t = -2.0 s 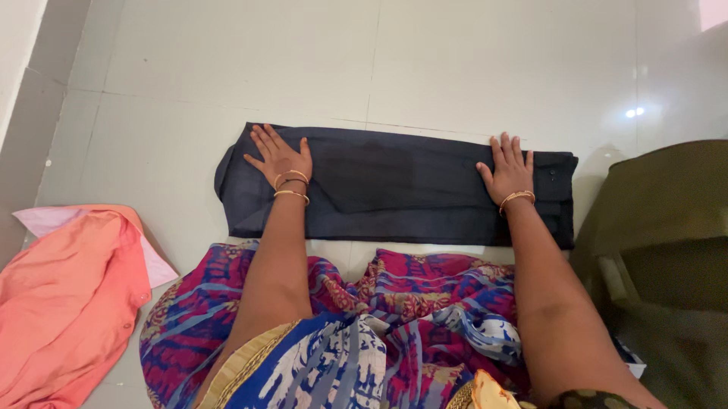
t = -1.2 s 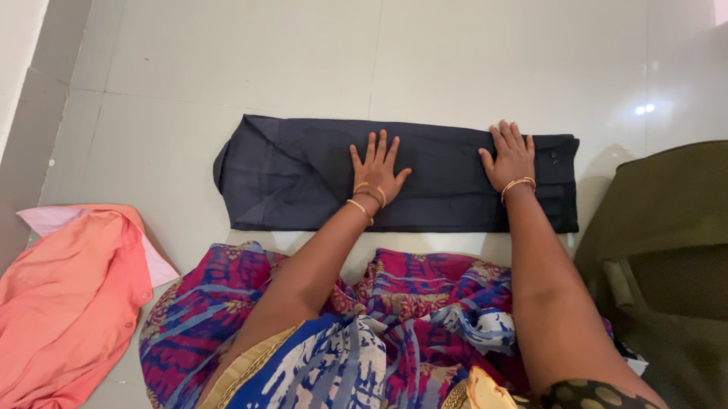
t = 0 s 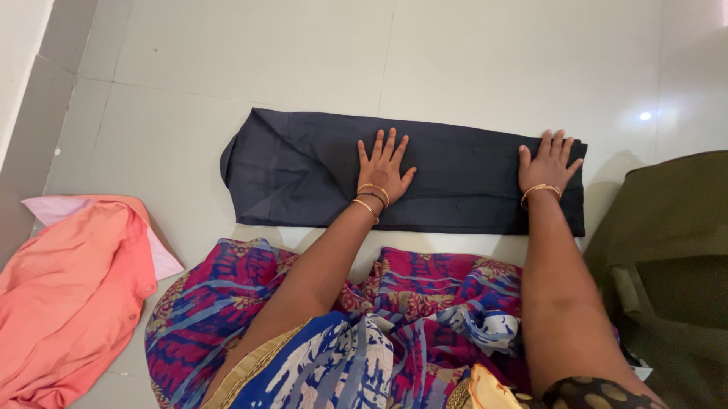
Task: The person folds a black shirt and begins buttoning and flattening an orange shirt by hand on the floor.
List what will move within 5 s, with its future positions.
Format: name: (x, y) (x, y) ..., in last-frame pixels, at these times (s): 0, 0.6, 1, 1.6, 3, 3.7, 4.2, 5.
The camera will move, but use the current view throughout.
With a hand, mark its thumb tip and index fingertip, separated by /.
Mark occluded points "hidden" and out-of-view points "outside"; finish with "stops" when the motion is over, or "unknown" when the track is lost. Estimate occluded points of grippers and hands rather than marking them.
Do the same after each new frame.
black collared shirt: (402, 174) (402, 174) (402, 174) (386, 172) (347, 169) (343, 167) (337, 171) (339, 172)
left hand: (412, 169)/(404, 136) (342, 139)/(320, 110) (314, 127)/(291, 104) (346, 151)/(331, 115) (403, 210)/(391, 175) (380, 177)/(378, 171) (391, 201)/(391, 164) (398, 180)/(393, 179)
right hand: (523, 147)/(550, 131) (520, 147)/(547, 131) (517, 149)/(544, 134) (554, 155)/(573, 165) (446, 158)/(458, 147) (453, 155)/(453, 140) (408, 177)/(411, 147) (405, 188)/(399, 171)

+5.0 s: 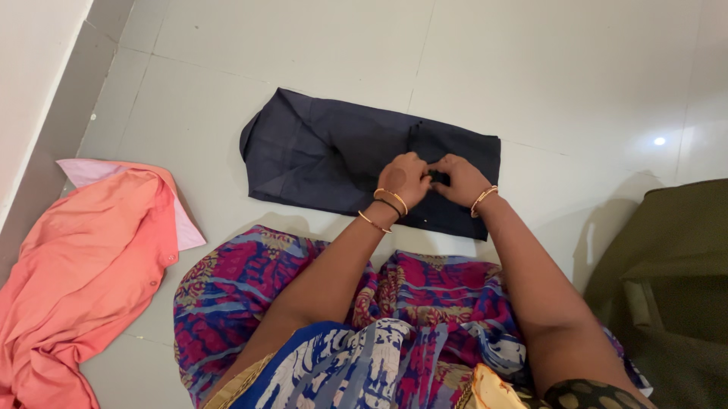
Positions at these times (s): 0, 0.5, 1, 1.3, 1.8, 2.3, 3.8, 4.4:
left hand: (429, 178)/(423, 176) (428, 182)/(437, 158) (431, 209)/(438, 169) (432, 208)/(439, 169) (431, 206)/(437, 168) (431, 206)/(432, 171) (429, 212)/(436, 169) (416, 167)/(407, 148)
right hand: (434, 186)/(430, 169) (449, 160)/(442, 148) (437, 152)/(442, 127) (463, 139)/(475, 111) (464, 179)/(468, 149) (432, 184)/(427, 153) (470, 204)/(468, 175) (441, 214)/(432, 207)

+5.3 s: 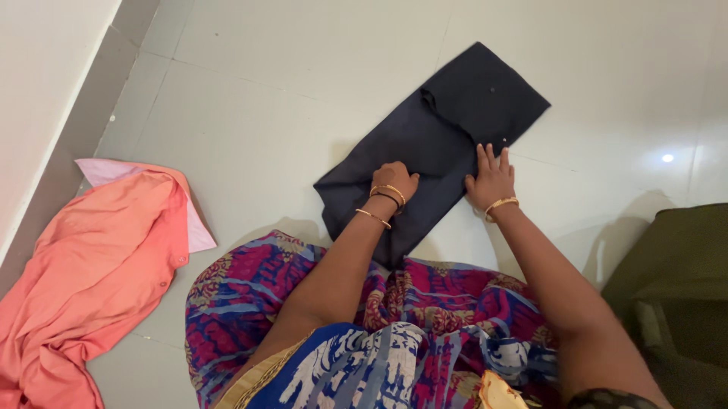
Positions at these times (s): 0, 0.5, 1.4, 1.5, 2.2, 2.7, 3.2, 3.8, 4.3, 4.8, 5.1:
black collared shirt: (429, 151) (444, 145) (443, 151) (443, 158) (454, 232) (441, 202) (439, 201) (445, 198) (448, 192) stops
left hand: (417, 176)/(401, 177) (398, 156)/(394, 148) (384, 168)/(371, 157) (388, 169)/(383, 150) (392, 216)/(423, 184) (391, 163)/(397, 167) (392, 164)/(384, 166) (400, 160)/(401, 145) (407, 176)/(377, 132) (433, 196)/(437, 161) (440, 234)/(446, 184)
right hand: (468, 178)/(480, 145) (479, 163)/(506, 138) (462, 211)/(482, 193) (467, 207)/(474, 191) (519, 229)/(505, 210) (502, 178)/(491, 186) (492, 173)/(488, 182) (500, 167)/(497, 159) (480, 160)/(497, 140) (426, 190)/(431, 158) (429, 187)/(431, 159)

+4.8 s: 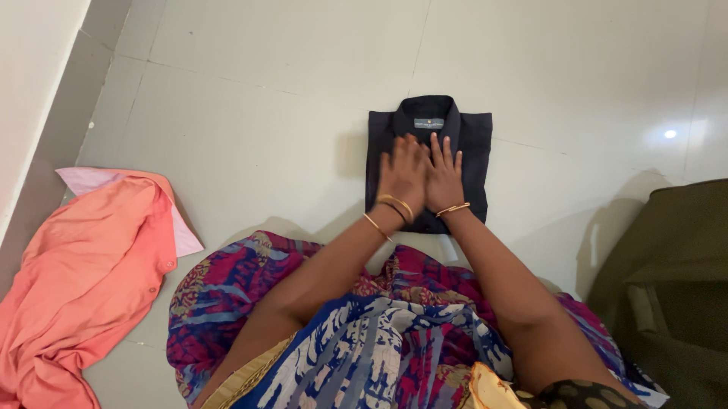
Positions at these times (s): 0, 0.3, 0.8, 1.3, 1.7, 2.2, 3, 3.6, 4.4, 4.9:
left hand: (421, 180)/(422, 145) (429, 214)/(432, 167) (430, 212)/(422, 170) (430, 212)/(423, 171) (431, 212)/(424, 172) (426, 206)/(422, 167) (416, 164)/(400, 133) (406, 155)/(388, 126) (388, 138)/(379, 113) (417, 181)/(404, 154)
right hand: (414, 174)/(416, 143) (417, 171)/(417, 144) (432, 148)/(449, 125) (459, 126)/(475, 109) (449, 137)/(473, 113) (427, 182)/(424, 159) (426, 180)/(424, 159) (425, 181)/(422, 160) (424, 182)/(420, 160) (420, 183)/(415, 160)

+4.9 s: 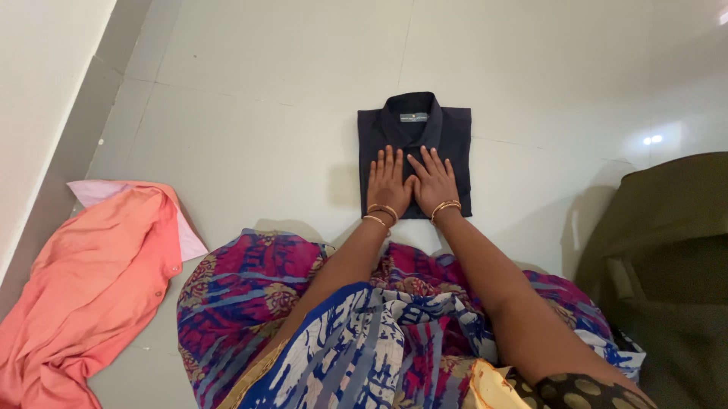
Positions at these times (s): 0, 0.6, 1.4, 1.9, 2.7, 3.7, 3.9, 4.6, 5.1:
left hand: (412, 176)/(398, 150) (413, 180)/(406, 151) (416, 188)/(414, 159) (416, 189)/(415, 160) (414, 181)/(414, 156) (368, 141)/(355, 116) (363, 134)/(347, 112) (400, 136)/(379, 107) (376, 171)/(363, 143)
right hand: (415, 178)/(410, 156) (412, 180)/(411, 158) (422, 154)/(433, 136) (438, 125)/(450, 104) (409, 179)/(418, 155) (420, 177)/(433, 151) (419, 178)/(432, 151) (417, 176)/(429, 149) (412, 189)/(426, 162)

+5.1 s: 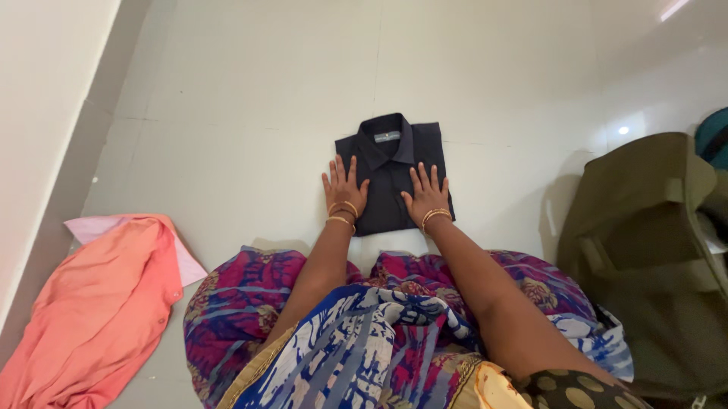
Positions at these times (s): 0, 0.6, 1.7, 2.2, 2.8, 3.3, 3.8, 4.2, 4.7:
black collared shirt: (394, 177) (390, 192) (401, 185) (574, 165) (709, 205) (679, 228) (664, 225) (655, 227) (693, 286)
left hand: (367, 181)/(352, 156) (361, 207)/(332, 189) (400, 235)/(409, 217) (366, 242)/(366, 217) (368, 243)/(365, 215) (368, 247)/(365, 216) (370, 251)/(365, 216) (372, 249)/(365, 216) (376, 247)/(370, 226)
right hand: (403, 194)/(413, 168) (427, 193)/(449, 183) (401, 200)/(416, 193) (563, 209)/(588, 203) (683, 259)/(701, 251) (683, 273)/(677, 264) (653, 248)/(657, 241) (631, 244)/(643, 236) (597, 180)/(605, 167)

